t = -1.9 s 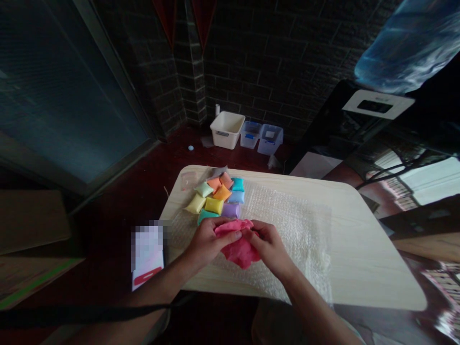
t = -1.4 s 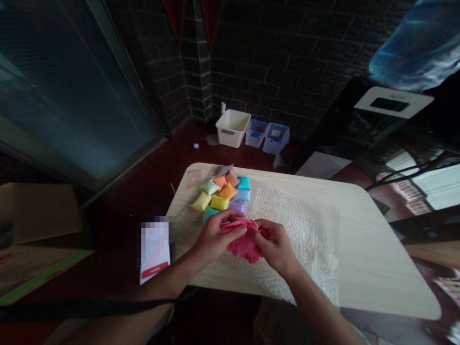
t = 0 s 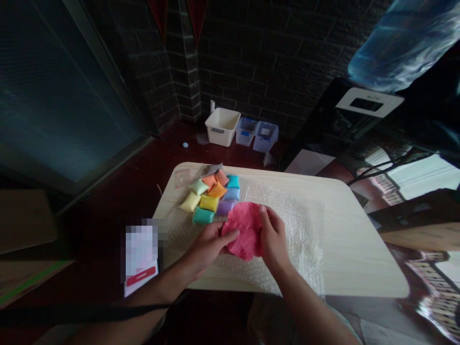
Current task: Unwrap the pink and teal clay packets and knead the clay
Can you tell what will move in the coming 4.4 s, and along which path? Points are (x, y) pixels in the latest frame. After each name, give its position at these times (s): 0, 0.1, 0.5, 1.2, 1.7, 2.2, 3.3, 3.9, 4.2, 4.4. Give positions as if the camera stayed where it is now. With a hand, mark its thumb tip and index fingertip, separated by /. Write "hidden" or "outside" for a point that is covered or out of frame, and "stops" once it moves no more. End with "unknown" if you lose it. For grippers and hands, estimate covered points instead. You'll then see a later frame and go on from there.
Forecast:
flattened pink clay: (244, 230) (241, 227) (240, 220) (220, 219) (222, 224) (234, 224) (372, 194) (336, 190) stops
left hand: (243, 229)/(243, 232) (240, 226)/(239, 229) (243, 234)/(237, 219) (198, 198)/(232, 204) (203, 202)/(236, 207) (224, 220)/(236, 209) (234, 236)/(230, 235) (236, 239)/(232, 240) (249, 230)/(245, 233) (318, 217)/(316, 222)
right hand: (259, 206)/(251, 211) (254, 207)/(246, 212) (244, 216)/(242, 217) (233, 253)/(224, 228) (222, 248)/(222, 213) (244, 221)/(242, 228) (372, 194)/(372, 193) (334, 194)/(337, 189) unknown

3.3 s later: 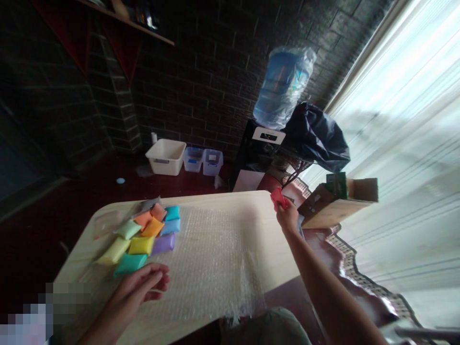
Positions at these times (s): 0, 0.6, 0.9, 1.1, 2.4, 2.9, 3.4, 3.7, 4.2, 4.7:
flattened pink clay: (279, 197) (264, 199) stops
teal green clay packet: (131, 265) (131, 265) (131, 265) (131, 265) (131, 265) (131, 265) (131, 265) (131, 265) (132, 264) (144, 259)
left hand: (165, 273)/(167, 273) (169, 275)/(170, 278) (181, 259)/(182, 265) (241, 226)/(243, 230) (126, 265)/(128, 267) (128, 236)/(139, 241) (112, 244)/(118, 244) (119, 252)/(125, 246) (126, 276)/(142, 253) (146, 269)/(151, 249)
right hand: (277, 198)/(278, 197) (262, 203)/(263, 199) unknown

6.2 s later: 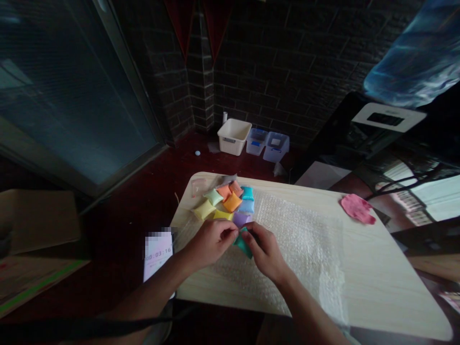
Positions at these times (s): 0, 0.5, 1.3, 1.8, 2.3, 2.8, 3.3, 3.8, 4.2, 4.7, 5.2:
teal green clay packet: (244, 242) (240, 236) (237, 249) (237, 243) (239, 241) (240, 235) (236, 258) (236, 254) (232, 245) (231, 243) (236, 239)
left hand: (238, 231)/(241, 239) (241, 239)/(239, 245) (238, 251)/(232, 255) (231, 248)/(230, 258) (233, 250)/(233, 260) (234, 247)/(233, 250) (245, 275)/(244, 248) (241, 267)/(242, 246) (240, 257)/(240, 236) (236, 253)/(237, 233) (238, 242)/(238, 229)
right hand: (244, 232)/(238, 234) (246, 231)/(245, 225) (238, 247)/(242, 258) (242, 251)/(242, 261) (243, 253)/(243, 267) (247, 249)/(250, 259) (250, 249)/(252, 264) (250, 247)/(248, 253) (246, 253)/(246, 250) (241, 256)/(244, 258) (248, 247)/(250, 255)

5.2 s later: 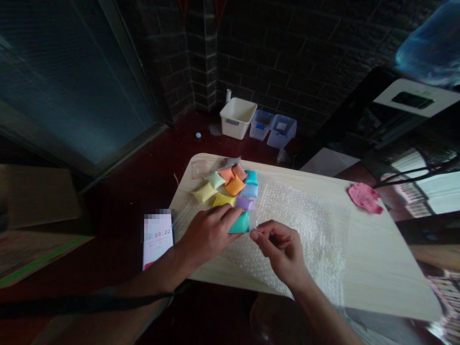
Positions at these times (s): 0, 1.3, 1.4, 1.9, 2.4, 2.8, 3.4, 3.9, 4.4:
teal green clay packet: (239, 223) (236, 223) (238, 228) (235, 226) (234, 219) (231, 229) (232, 232) (233, 239) (232, 242)
left hand: (241, 227)/(241, 214) (238, 230)/(246, 213) (239, 232)/(247, 215) (246, 239)/(246, 213) (248, 228)/(242, 217) (245, 240)/(237, 233) (245, 257)/(242, 236) (243, 272)/(241, 249) (243, 283)/(242, 253)
right hand: (252, 232)/(253, 240) (259, 232)/(245, 219) (254, 233)/(241, 228) (258, 236)/(239, 222) (255, 245)/(245, 224) (249, 263)/(239, 237) (256, 275)/(241, 246) (254, 274)/(239, 246) (247, 284)/(230, 246)

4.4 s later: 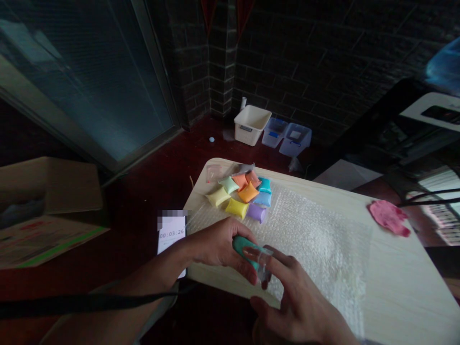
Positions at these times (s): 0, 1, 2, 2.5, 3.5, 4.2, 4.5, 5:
teal green clay packet: (247, 250) (248, 234) (245, 244) (243, 245) (262, 230) (248, 230) (250, 233) (244, 235)
left hand: (258, 294)/(256, 263) (252, 211)/(247, 228) (252, 219)/(248, 228) (250, 217)/(239, 235) (263, 222)/(263, 230) (260, 229)/(257, 230) (265, 232)/(258, 234) (264, 253)/(251, 238)
right hand: (260, 297)/(245, 254) (266, 268)/(260, 236) (256, 279)/(246, 244) (249, 271)/(239, 239) (288, 259)/(273, 226) (286, 252)/(261, 229) (285, 267)/(265, 231) (272, 277)/(259, 237)

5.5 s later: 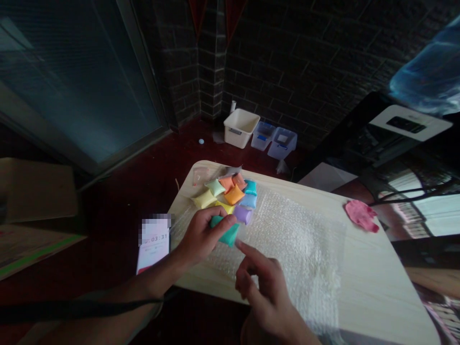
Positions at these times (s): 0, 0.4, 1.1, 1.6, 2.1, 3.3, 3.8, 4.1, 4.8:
teal green clay packet: (226, 231) (230, 241) (238, 240) (232, 239) (229, 240) (232, 230) (237, 232) (237, 235) (239, 236)
left hand: (236, 216)/(226, 231) (238, 218)/(229, 235) (253, 242)/(249, 228) (241, 220)/(239, 234) (237, 221)/(234, 233) (226, 224)/(232, 224) (240, 241)/(248, 218) (239, 242)/(250, 223) (239, 248)/(252, 222)
right hand: (241, 272)/(238, 243) (233, 280)/(228, 261) (250, 241)/(250, 250) (245, 258)/(237, 241) (240, 267)/(236, 237) (245, 258)/(242, 234) (251, 249)/(247, 228) (253, 246)/(248, 227) (262, 247)/(248, 229)

